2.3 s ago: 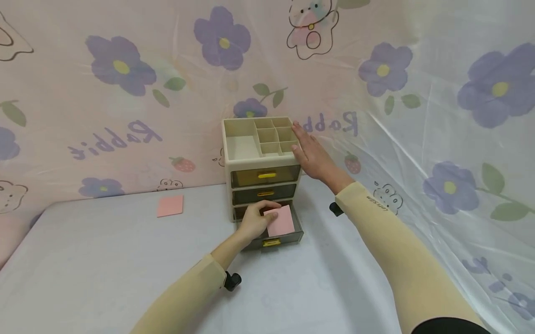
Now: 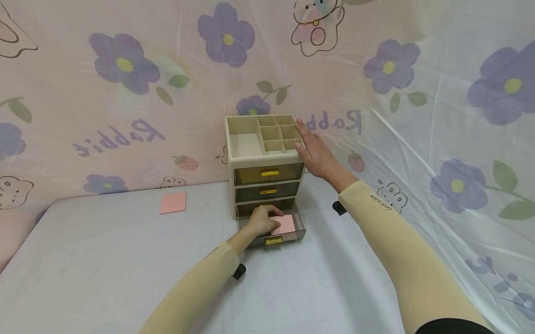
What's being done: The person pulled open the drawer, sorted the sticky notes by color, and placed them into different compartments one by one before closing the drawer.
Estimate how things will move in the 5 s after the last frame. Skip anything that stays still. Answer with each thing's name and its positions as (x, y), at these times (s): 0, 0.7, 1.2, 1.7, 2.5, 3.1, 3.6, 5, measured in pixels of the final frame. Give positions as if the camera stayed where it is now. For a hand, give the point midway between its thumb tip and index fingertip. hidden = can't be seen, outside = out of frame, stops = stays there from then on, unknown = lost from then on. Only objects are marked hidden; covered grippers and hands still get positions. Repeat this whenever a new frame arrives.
left hand: (284, 222) (283, 222) (282, 218) (277, 214) (224, 192) (194, 191) (183, 191) (172, 202)

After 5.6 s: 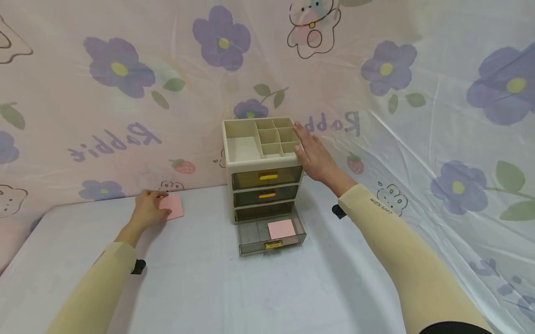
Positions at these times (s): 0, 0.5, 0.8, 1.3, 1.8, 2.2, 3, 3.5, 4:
pink sticky note pad: (171, 207) (174, 208) (175, 209) (184, 212) (199, 212) (209, 216) (239, 224) (252, 225) (256, 231)
left hand: (168, 203) (168, 198) (172, 201) (181, 203) (193, 203) (206, 207) (236, 215) (251, 216) (258, 223)

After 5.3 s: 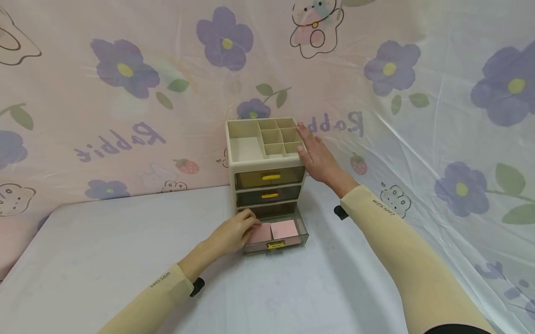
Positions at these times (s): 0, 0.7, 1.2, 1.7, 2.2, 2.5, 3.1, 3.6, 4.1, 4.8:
left hand: (259, 229) (255, 227) (257, 229) (263, 229) (276, 242) (281, 248) (288, 262) (284, 261) (279, 256) (277, 252)

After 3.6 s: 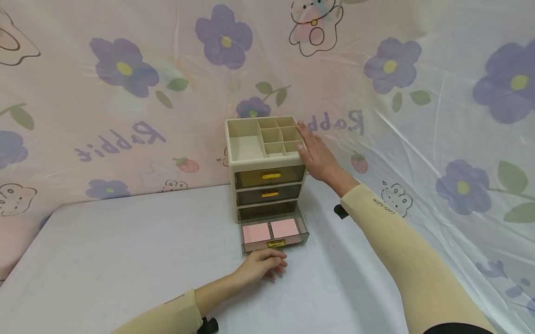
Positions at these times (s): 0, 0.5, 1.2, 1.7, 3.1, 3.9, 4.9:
translucent drawer with yellow handle: (274, 232) (274, 232) (274, 232) (275, 230) (271, 220) (269, 212) (268, 209)
left hand: (286, 260) (281, 255) (278, 251) (279, 248) (276, 233) (273, 222) (271, 215)

